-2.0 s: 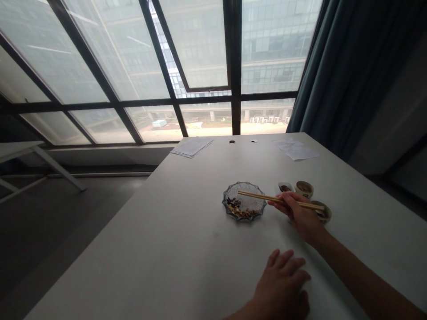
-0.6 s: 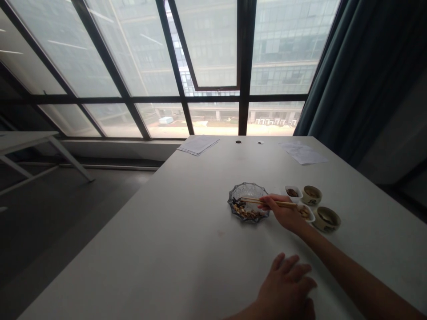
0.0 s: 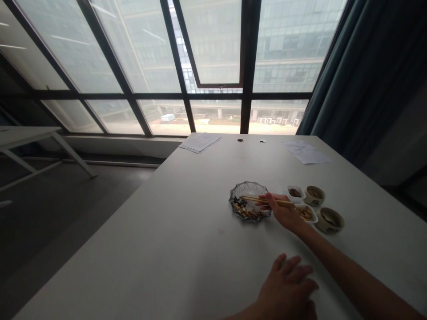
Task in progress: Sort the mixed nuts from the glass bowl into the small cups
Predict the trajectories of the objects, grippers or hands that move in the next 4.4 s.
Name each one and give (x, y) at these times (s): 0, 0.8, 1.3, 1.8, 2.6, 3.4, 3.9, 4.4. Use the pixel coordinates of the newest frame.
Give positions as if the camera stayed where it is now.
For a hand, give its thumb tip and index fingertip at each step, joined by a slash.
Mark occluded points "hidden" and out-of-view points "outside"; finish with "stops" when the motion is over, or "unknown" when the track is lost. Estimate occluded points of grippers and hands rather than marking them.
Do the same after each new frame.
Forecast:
pair of wooden chopsticks: (269, 201) (277, 200) (415, 255) outside (274, 207) (266, 204) (266, 204) (294, 207)
small dark nut piece: hidden (243, 192) (338, 213) hidden hidden hidden hidden hidden
right hand: (265, 192)/(258, 198) (276, 190)/(269, 197) outside/(405, 246) (424, 254)/(398, 249) (271, 199)/(263, 203) (263, 196)/(256, 202) (265, 196)/(258, 202) (294, 197)/(284, 202)

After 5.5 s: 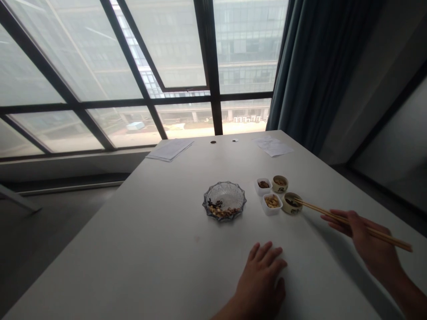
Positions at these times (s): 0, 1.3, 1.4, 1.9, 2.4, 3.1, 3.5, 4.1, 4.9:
pair of wooden chopsticks: (351, 224) (242, 203) (242, 203) (250, 200) (345, 208) (359, 223) (356, 223) (356, 221) (248, 203)
small dark nut piece: hidden hidden hidden (218, 197) (287, 188) hidden hidden hidden hidden
right hand: (344, 210)/(333, 212) (237, 195)/(234, 202) (238, 195)/(234, 202) (249, 192)/(244, 198) (347, 199)/(333, 202) (355, 211)/(343, 213) (351, 210)/(339, 212) (351, 209)/(340, 211) (245, 197)/(240, 204)

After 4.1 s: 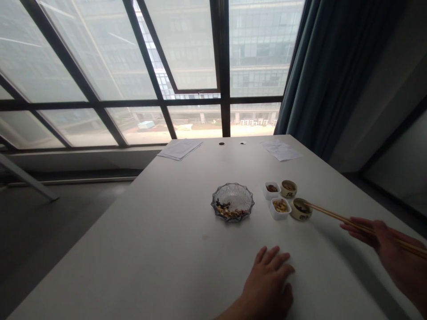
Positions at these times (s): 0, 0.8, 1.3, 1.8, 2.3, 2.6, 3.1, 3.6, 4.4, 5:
pair of wooden chopsticks: (369, 230) (257, 205) (248, 205) (245, 204) (252, 202) (304, 208) (379, 239) (304, 214) (247, 205) (249, 203)
small dark nut piece: hidden hidden hidden hidden (221, 198) (252, 190) hidden hidden hidden hidden
right hand: (365, 217)/(352, 219) (255, 198)/(249, 205) (243, 200)/(239, 207) (241, 199)/(238, 208) (249, 193)/(244, 200) (302, 197)/(291, 199) (371, 222)/(355, 224) (301, 204)/(289, 207) (244, 195)/(240, 203) (248, 193)/(245, 201)

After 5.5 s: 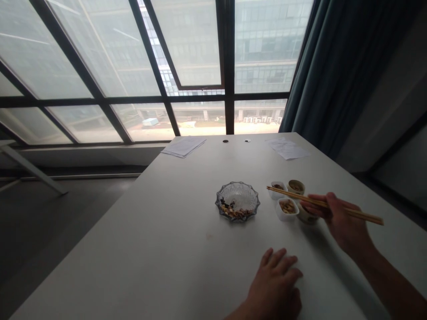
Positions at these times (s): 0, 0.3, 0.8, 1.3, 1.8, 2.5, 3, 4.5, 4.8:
pair of wooden chopsticks: (324, 204) (383, 230) (382, 240) (397, 248) (376, 233) (253, 207) (252, 207) (394, 243) (389, 247)
small dark nut piece: (268, 187) (309, 199) hidden hidden hidden hidden hidden hidden hidden
right hand: (324, 193)/(312, 197) (384, 215)/(365, 218) (380, 225)/(362, 227) (398, 235)/(378, 236) (372, 220)/(351, 220) (249, 201)/(244, 207) (247, 200)/(241, 205) (389, 227)/(370, 229) (378, 229)/(361, 231)

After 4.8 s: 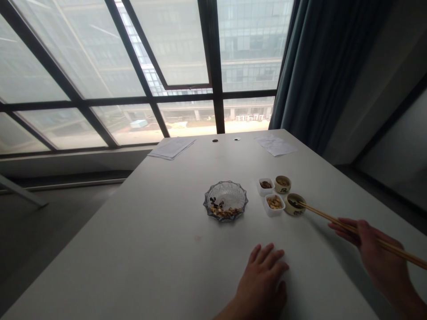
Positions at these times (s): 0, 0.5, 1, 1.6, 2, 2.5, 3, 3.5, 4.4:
pair of wooden chopsticks: (364, 235) (356, 235) (355, 234) (353, 236) (254, 207) (237, 202) (236, 201) (242, 199) (360, 234)
right hand: (354, 219)/(341, 221) (356, 222)/(342, 223) (354, 223)/(341, 223) (344, 221)/(328, 220) (252, 199)/(246, 207) (233, 196)/(230, 203) (233, 194)/(230, 201) (239, 192)/(235, 198) (361, 222)/(345, 224)

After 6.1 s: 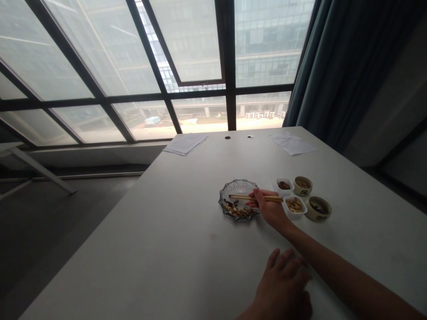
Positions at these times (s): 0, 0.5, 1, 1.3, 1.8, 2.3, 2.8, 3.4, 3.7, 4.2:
pair of wooden chopsticks: (257, 197) (261, 197) (369, 222) (407, 243) (407, 246) (297, 213) (266, 206) (269, 210) (268, 209) (265, 208)
small dark nut piece: (230, 196) (231, 194) (290, 190) hidden hidden hidden hidden hidden hidden hidden
right hand: (253, 188)/(250, 197) (258, 187)/(253, 195) (364, 207)/(346, 209) (403, 225)/(381, 226) (406, 231)/(380, 228) (295, 203)/(285, 210) (261, 200)/(255, 206) stops

